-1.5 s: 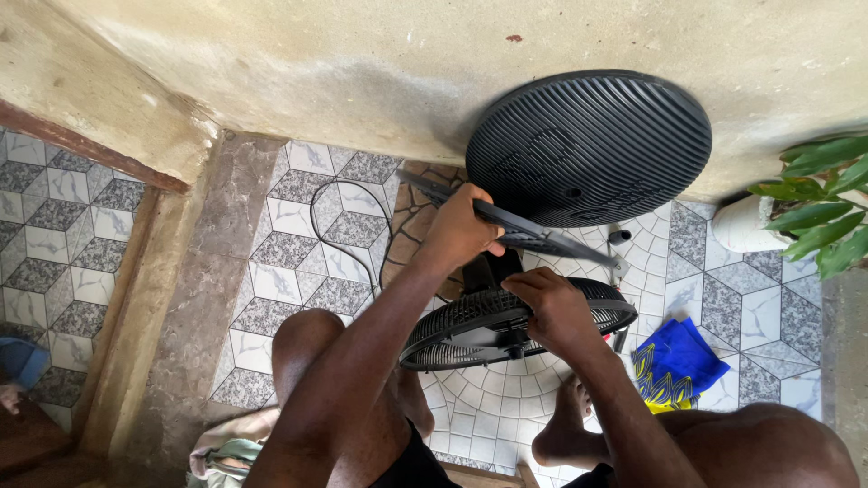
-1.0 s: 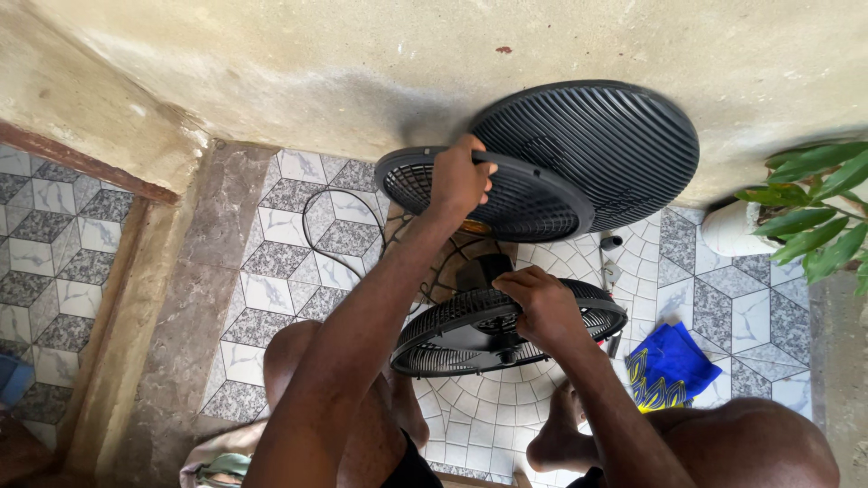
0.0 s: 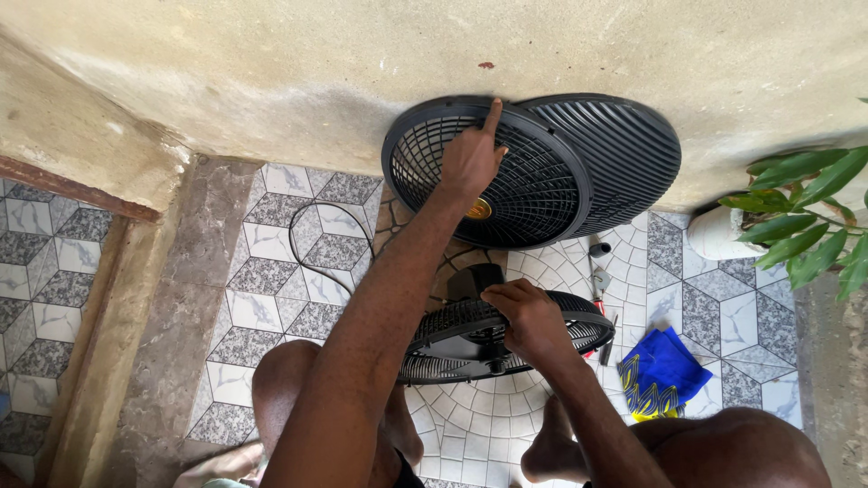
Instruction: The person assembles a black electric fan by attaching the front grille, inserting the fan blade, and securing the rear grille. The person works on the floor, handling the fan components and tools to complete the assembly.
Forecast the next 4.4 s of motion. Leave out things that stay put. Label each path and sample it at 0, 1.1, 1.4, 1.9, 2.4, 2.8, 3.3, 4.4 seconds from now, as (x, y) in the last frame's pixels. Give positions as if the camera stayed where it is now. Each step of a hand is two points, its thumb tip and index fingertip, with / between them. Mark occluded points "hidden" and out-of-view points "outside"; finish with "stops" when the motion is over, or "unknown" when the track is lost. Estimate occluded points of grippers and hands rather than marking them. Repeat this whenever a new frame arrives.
black front grille with gold badge: (487, 174) (474, 185) stops
black fan head with rear grille: (502, 335) (481, 353) (475, 353) (475, 358) (478, 364) (479, 356) (476, 346) (467, 330)
left hand: (506, 154)/(490, 101) (414, 355)/(415, 287) (389, 318)/(398, 292) (413, 297)/(408, 281) (427, 289)/(417, 286) (433, 284)/(421, 285) (411, 277)/(398, 285) (352, 267)/(378, 256)
right hand: (513, 319)/(487, 294) (530, 304)/(511, 279) (536, 295)/(516, 273) (557, 285)/(545, 263) (569, 280)/(570, 255) (555, 288)/(595, 263) (562, 308)/(580, 326) (567, 286)/(577, 301)

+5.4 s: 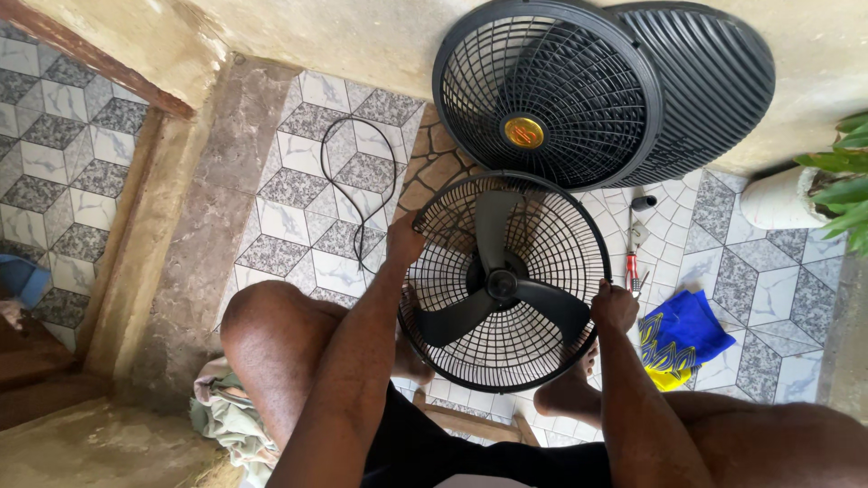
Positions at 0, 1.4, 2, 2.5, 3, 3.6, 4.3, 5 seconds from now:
black three-wing fan blade: (502, 285) (490, 306) (499, 301) (491, 309) (491, 304) (493, 308) (487, 312) (493, 302)
left hand: (417, 232)/(421, 211) (460, 292)/(444, 267) (479, 303)/(469, 303) (463, 272)/(434, 244) (484, 302)/(460, 271) (480, 294)/(461, 265) (476, 278)/(443, 250) (489, 303)/(472, 280)
right hand: (603, 281)/(605, 294) (528, 283)/(539, 275) (541, 290)/(556, 275) (497, 308)/(502, 329) (506, 305)/(509, 310) (519, 304)/(523, 296) (516, 296)/(511, 288) (516, 293)/(517, 280)

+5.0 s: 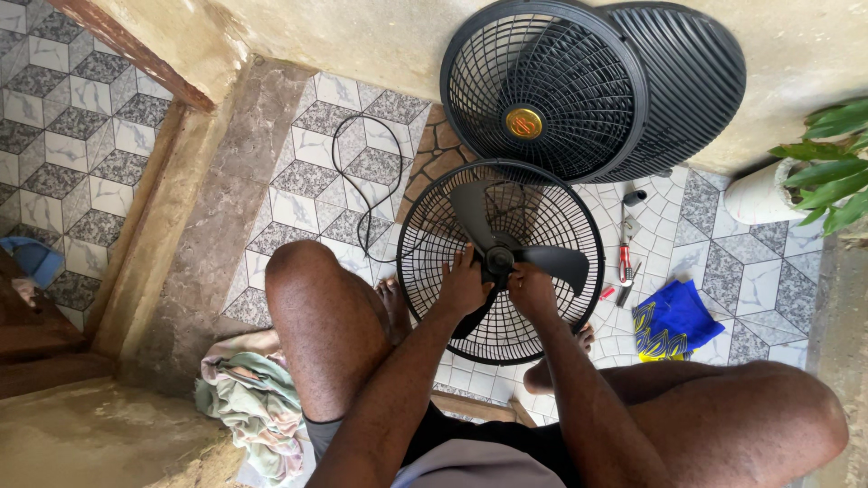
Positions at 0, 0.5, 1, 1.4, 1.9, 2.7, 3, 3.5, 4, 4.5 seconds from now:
left hand: (488, 287)/(472, 266) (490, 310)/(474, 274) (502, 313)/(479, 292) (506, 305)/(484, 287) (504, 305)/(488, 293) (502, 306)/(486, 287) (502, 300)/(487, 287) (503, 306)/(485, 286) (503, 303)/(489, 286) (502, 307)/(480, 290)
right hand: (515, 276)/(516, 264) (493, 269)/(509, 256) (489, 272)/(504, 261) (490, 274)/(504, 265) (487, 270)/(506, 267) (484, 274)/(492, 260) (483, 278)/(491, 257) (486, 274)/(489, 264) (495, 286)/(485, 270) (488, 281)/(482, 260)

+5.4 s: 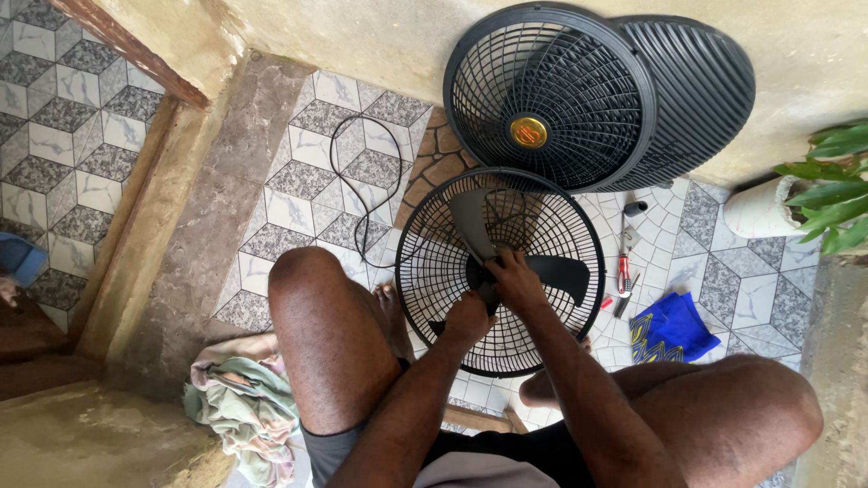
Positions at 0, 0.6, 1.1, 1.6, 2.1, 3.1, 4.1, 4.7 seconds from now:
right hand: (494, 287)/(487, 261) (482, 288)/(487, 260) (477, 276)/(489, 257) (496, 281)/(496, 262) (483, 277)/(491, 261) (496, 274)/(492, 265) (491, 279)/(496, 265) (486, 278)/(493, 260)

